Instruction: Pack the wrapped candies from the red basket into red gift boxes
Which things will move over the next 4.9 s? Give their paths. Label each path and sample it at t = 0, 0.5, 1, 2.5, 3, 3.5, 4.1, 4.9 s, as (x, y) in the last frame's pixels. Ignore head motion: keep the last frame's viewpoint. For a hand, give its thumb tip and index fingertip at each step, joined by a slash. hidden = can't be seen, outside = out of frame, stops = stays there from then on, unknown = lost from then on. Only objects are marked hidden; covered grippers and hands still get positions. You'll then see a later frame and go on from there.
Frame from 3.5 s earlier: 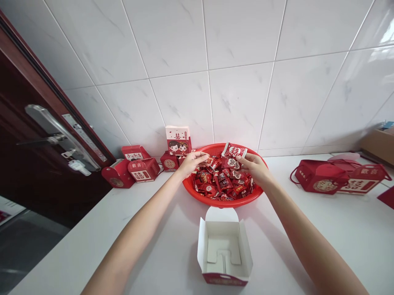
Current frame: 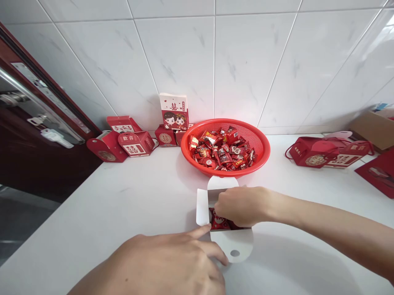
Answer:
small red wrapped candy: hidden hidden hidden outside (221, 281) (236, 260) (230, 198) (224, 203)
right hand: (237, 213)/(232, 221) (229, 202)/(223, 205) (228, 205)/(221, 210) (231, 209)/(228, 211) unknown

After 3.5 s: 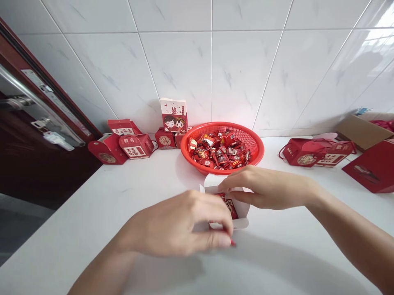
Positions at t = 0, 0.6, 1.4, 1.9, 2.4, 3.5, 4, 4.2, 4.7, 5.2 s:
small red wrapped candy: (232, 243) (227, 193) (221, 199) (218, 202) stops
left hand: (232, 242)/(229, 247) (228, 185)/(229, 184) (216, 220)/(214, 210) (212, 221)/(207, 215) (214, 216)/(210, 202) (220, 210)/(220, 218) (221, 213)/(225, 213) (218, 205)/(223, 211) (217, 201)/(225, 209) (217, 197)/(220, 204)
right hand: (231, 193)/(222, 203) (233, 190)/(235, 196) unknown

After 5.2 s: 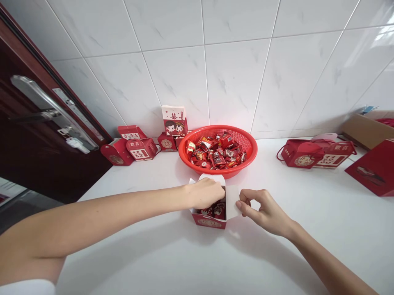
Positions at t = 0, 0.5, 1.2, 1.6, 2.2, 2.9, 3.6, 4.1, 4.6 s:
red gift box with gold emblem: (211, 209) (210, 209) (210, 210) (210, 210) (210, 207) (210, 207) (225, 215) (235, 199) (236, 198)
left hand: (210, 196)/(213, 203) (212, 199)/(217, 207) (212, 195)/(213, 201) (213, 193)/(214, 198) (196, 179)/(192, 185) (204, 210)/(204, 196) (218, 220)/(215, 183) (227, 196)/(230, 188) (232, 210)/(233, 190)
right hand: (234, 202)/(247, 213) (234, 204)/(248, 214) (235, 202)/(248, 214) (236, 202)/(248, 214) (234, 198)/(244, 211) (219, 223)/(214, 207) (231, 201)/(233, 179) (239, 191)/(240, 196) (236, 212)/(238, 195)

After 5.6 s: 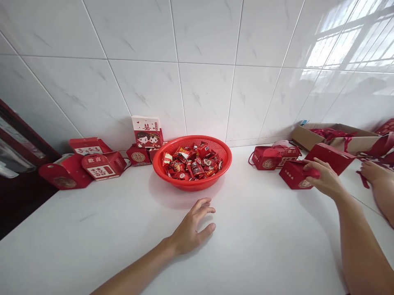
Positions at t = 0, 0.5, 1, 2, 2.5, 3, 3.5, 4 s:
red floral pouch-shaped gift box: hidden hidden hidden hidden hidden hidden (177, 214) (187, 218)
right hand: (302, 174)/(303, 172) (268, 178)/(267, 176) (269, 175)/(270, 176) (218, 273)/(222, 285) (221, 271)/(223, 284) (220, 272)/(222, 283) (223, 245)/(223, 252) (220, 204)/(214, 197)

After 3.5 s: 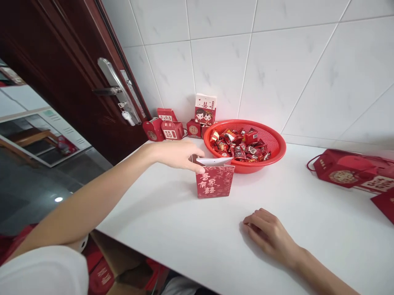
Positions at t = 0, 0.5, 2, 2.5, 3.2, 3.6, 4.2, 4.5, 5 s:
red floral pouch-shaped gift box: (214, 179) (222, 184) (233, 188) stops
bunch of red and gold wrapped candies: hidden hidden hidden hidden (226, 149) (229, 143) (238, 144) (235, 142) (235, 136)
left hand: (205, 171)/(195, 170) (219, 159)/(204, 169) (233, 134)/(231, 127) (241, 141)/(231, 143) (235, 145)/(237, 138) (245, 134)/(247, 130) (231, 140)/(242, 145) (229, 137)/(237, 144) (236, 129)/(238, 136)
right hand: (247, 224)/(245, 229) (256, 187)/(253, 178) (237, 182)/(241, 190) (236, 183)/(239, 189) (236, 184)/(239, 190) (237, 183)/(242, 188) (238, 183)/(242, 188) (252, 171)/(251, 179) (246, 132)/(250, 128)

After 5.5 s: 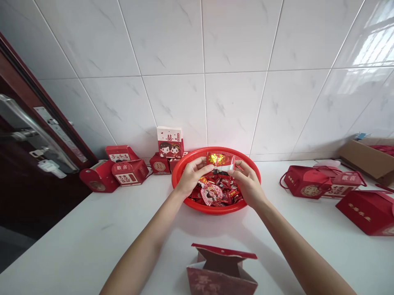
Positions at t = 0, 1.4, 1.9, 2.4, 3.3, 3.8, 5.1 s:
bunch of red and gold wrapped candies: (220, 161) (243, 162) (241, 165) (239, 165) (238, 164) (235, 164) (240, 163)
left hand: (215, 166)/(218, 161) (199, 181)/(207, 170) (200, 175)/(204, 171) (210, 191)/(217, 184) (225, 166)/(225, 159) (226, 170)/(223, 161) (219, 184)/(219, 180)
right hand: (228, 169)/(229, 167) (233, 165)/(237, 160) (231, 169)/(235, 163) (233, 168)/(233, 163) (231, 166)/(233, 161) (228, 170)/(231, 161) (233, 165)/(239, 162)

